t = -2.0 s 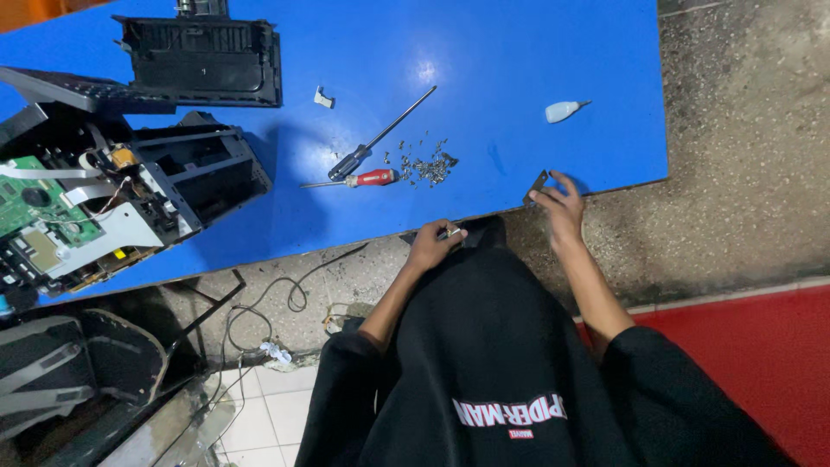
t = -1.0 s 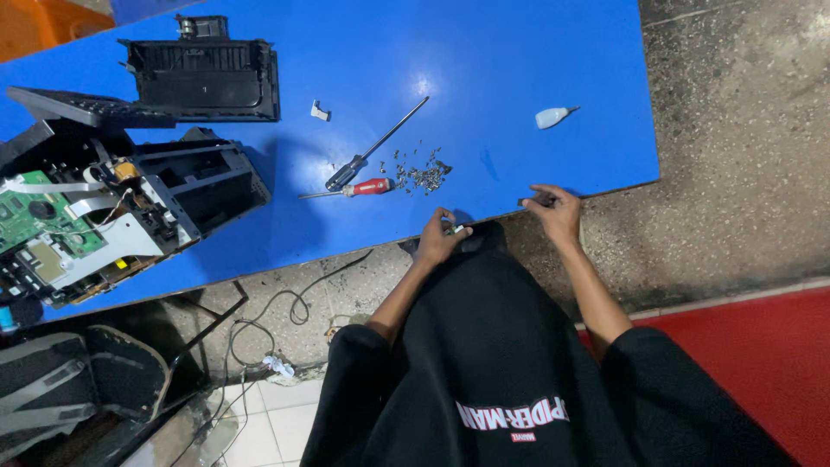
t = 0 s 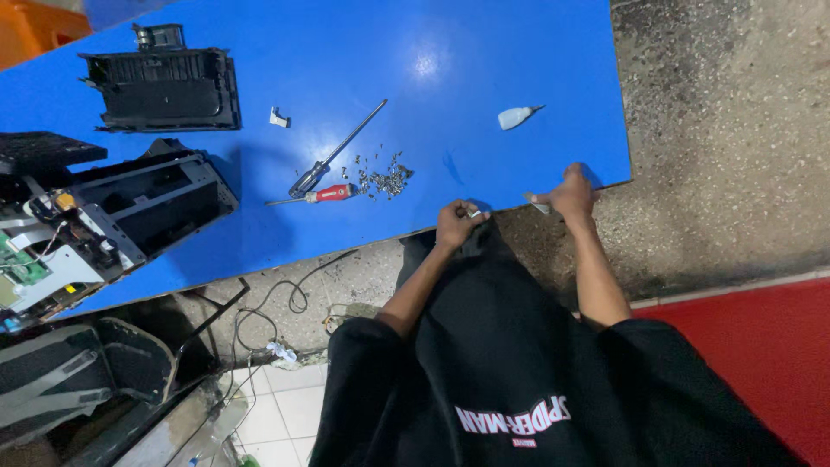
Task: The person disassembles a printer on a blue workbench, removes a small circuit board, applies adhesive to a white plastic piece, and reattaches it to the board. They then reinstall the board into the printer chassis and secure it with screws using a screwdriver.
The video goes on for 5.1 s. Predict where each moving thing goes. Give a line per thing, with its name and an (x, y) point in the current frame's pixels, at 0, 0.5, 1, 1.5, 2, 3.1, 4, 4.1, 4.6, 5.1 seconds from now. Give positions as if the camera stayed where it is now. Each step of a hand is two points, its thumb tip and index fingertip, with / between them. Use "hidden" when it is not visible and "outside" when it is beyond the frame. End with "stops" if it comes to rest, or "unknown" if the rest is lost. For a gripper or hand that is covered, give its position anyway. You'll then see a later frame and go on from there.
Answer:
small green circuit board with white ribbon: (467, 221) (461, 243) (451, 249) (444, 254) (446, 253) (499, 184) (509, 185) stops
thin dark metal blade: (539, 204) (545, 224) (543, 188) (560, 195) (547, 209) (565, 170) (561, 166) stops
left hand: (492, 207)/(478, 205) (480, 223)/(468, 221) (464, 234)/(454, 230) (458, 237)/(449, 234) (458, 234)/(449, 232) (537, 167)/(531, 157) (544, 163)/(537, 161) stops
right hand: (527, 194)/(563, 163) (542, 207)/(574, 193) (544, 206)/(532, 201) (550, 192)/(565, 184) (536, 198)/(572, 191) (557, 176)/(562, 163) (556, 164)/(562, 166) stops

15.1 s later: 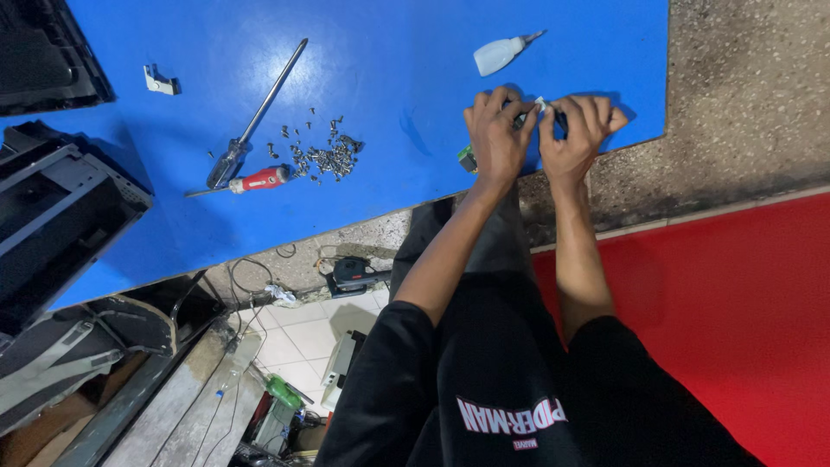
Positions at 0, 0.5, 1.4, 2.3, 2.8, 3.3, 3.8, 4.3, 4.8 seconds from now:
small green circuit board with white ribbon: (488, 145) (488, 144) (487, 146) (370, 308) outside outside outside outside outside
thin dark metal blade: (556, 113) (557, 109) (558, 102) (563, 195) (563, 195) (563, 195) hidden hidden hidden
left hand: (538, 111)/(531, 105) (536, 112)/(531, 106) (536, 115)/(531, 107) (374, 299)/(379, 292) outside outside outside outside outside
right hand: (550, 103)/(556, 102) (551, 102)/(557, 101) (554, 97)/(560, 93) (420, 273)/(410, 252) outside outside outside outside outside

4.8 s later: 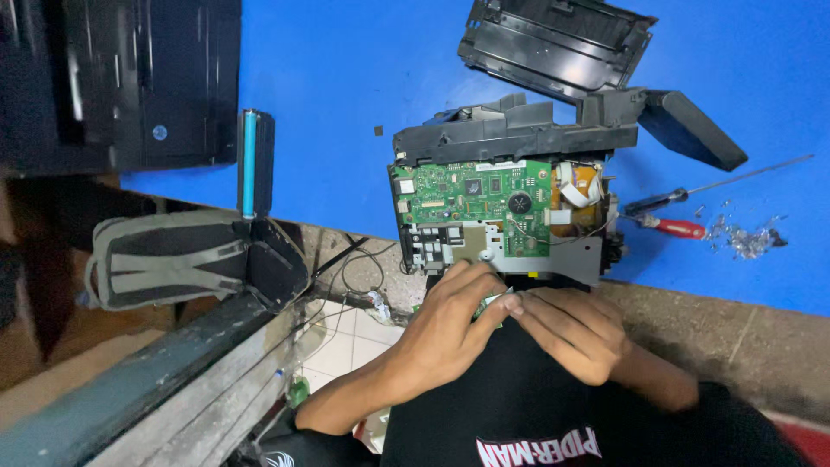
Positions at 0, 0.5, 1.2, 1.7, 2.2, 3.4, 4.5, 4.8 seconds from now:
small green circuit board with white ribbon: (482, 311) (414, 306) (423, 304) (432, 302) (437, 309) (438, 309) (430, 310) (433, 304)
left hand: (513, 302)/(505, 300) (457, 295)/(459, 284) (464, 301)/(467, 290) (463, 278)/(481, 275) (473, 283)/(487, 279) (462, 291)/(484, 288) (451, 296)/(464, 289) (471, 286)/(485, 280)
right hand: (526, 319)/(523, 303) (470, 296)/(476, 290) (470, 298)/(479, 298) (470, 300)/(492, 343) (466, 305)/(488, 344) (460, 302)/(503, 329) (467, 301)/(502, 339) (480, 296)/(505, 335)

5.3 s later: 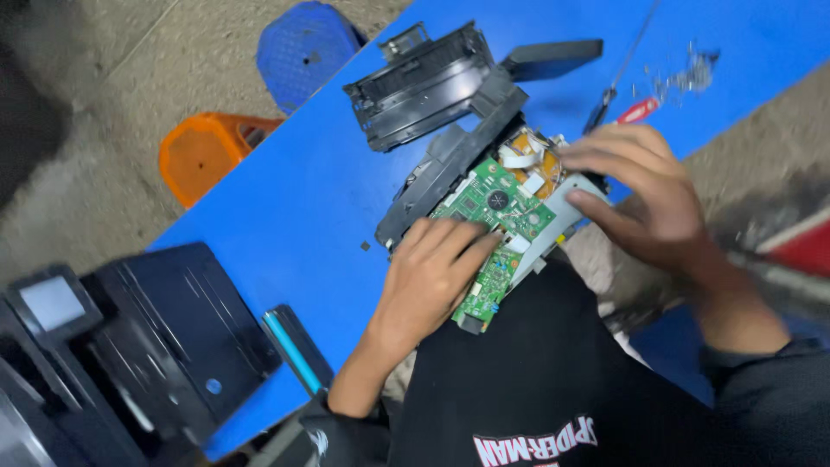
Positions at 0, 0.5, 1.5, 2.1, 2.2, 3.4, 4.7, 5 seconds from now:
small green circuit board with white ribbon: (488, 288) (425, 298) (429, 289) hidden hidden hidden (432, 286) (432, 286)
thin dark metal blade: hidden outside outside outside outside outside (540, 102) (554, 106)
short white ribbon cable: (532, 185) (501, 182) (529, 168) (541, 183) (528, 183) (479, 150) (453, 115) (450, 116)
left hand: (480, 265)/(494, 239) (393, 307)/(377, 294) (438, 296)/(422, 272) (528, 198)/(523, 189) (519, 197)/(515, 186) (491, 165)/(483, 167) (459, 120)/(460, 132) (453, 120)/(461, 137)
right hand: (568, 200)/(569, 168) (520, 178)/(513, 170) (538, 181)/(550, 147) (656, 137)/(669, 112) (736, 88)/(748, 65) outside (475, 99)/(453, 88) (485, 100)/(476, 93)

